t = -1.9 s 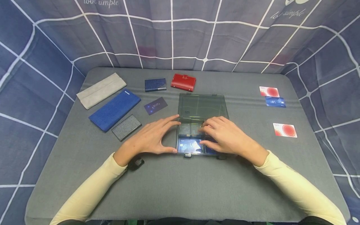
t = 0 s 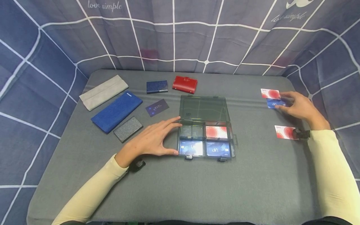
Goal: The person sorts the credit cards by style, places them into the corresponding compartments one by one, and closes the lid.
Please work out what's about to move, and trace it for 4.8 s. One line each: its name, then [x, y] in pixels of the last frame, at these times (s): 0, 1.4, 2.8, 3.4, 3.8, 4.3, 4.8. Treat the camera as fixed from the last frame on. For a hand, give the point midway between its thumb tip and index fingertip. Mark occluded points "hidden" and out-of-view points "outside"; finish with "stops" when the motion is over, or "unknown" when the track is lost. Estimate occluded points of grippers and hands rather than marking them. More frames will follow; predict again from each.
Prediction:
blue VIP card: [277, 104] [279, 107] [224, 118] [202, 139] [196, 145] [191, 145] [190, 146]
right hand: [280, 100] [282, 109] [227, 120] [204, 141] [198, 146] [193, 147] [191, 148]

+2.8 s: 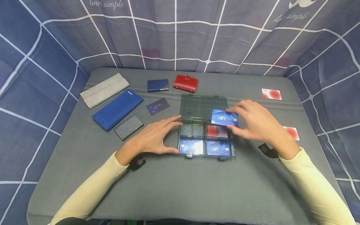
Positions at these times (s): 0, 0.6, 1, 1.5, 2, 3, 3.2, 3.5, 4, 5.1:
blue VIP card: [225, 118] [203, 139] [197, 144] [192, 145] stops
right hand: [228, 120] [205, 140] [199, 145] [193, 146] [192, 147] [221, 126] [231, 121] [242, 115] [261, 102] [274, 94]

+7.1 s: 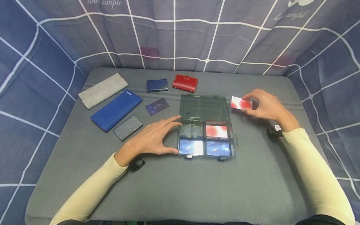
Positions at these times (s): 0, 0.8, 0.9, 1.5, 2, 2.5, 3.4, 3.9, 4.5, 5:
red and white card: [242, 104] [215, 118] [212, 120] [198, 127] [194, 128] [193, 131] [190, 129] stops
right hand: [244, 105] [217, 118] [213, 121] [198, 127] [194, 128] [194, 131] [224, 119] [250, 122] [270, 128] [283, 134]

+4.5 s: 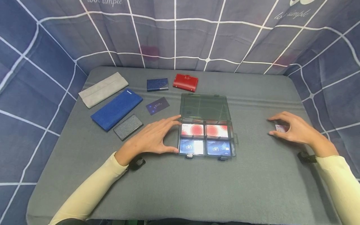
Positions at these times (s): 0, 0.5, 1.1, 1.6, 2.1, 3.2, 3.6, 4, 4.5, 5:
red and white card: [282, 129] [287, 130] [288, 129] [281, 127] [266, 121] [223, 121] [207, 125] [198, 127] [194, 128] [193, 128]
right hand: [271, 128] [284, 134] [291, 133] [284, 130] [268, 124] [224, 123] [206, 126] [196, 127] [193, 128] [192, 128]

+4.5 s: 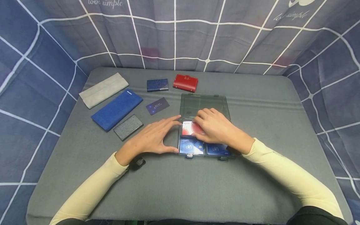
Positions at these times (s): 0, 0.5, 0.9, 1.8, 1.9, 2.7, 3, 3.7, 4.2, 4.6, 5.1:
left hand: [179, 138] [179, 138] [179, 138] [182, 115] [183, 115] [182, 102] [184, 98] [181, 106] [182, 127] [184, 145] [186, 145]
right hand: [193, 128] [192, 129] [195, 126] [228, 105] [228, 106] [234, 100] [235, 96] [243, 108] [241, 131] [238, 143] [234, 145]

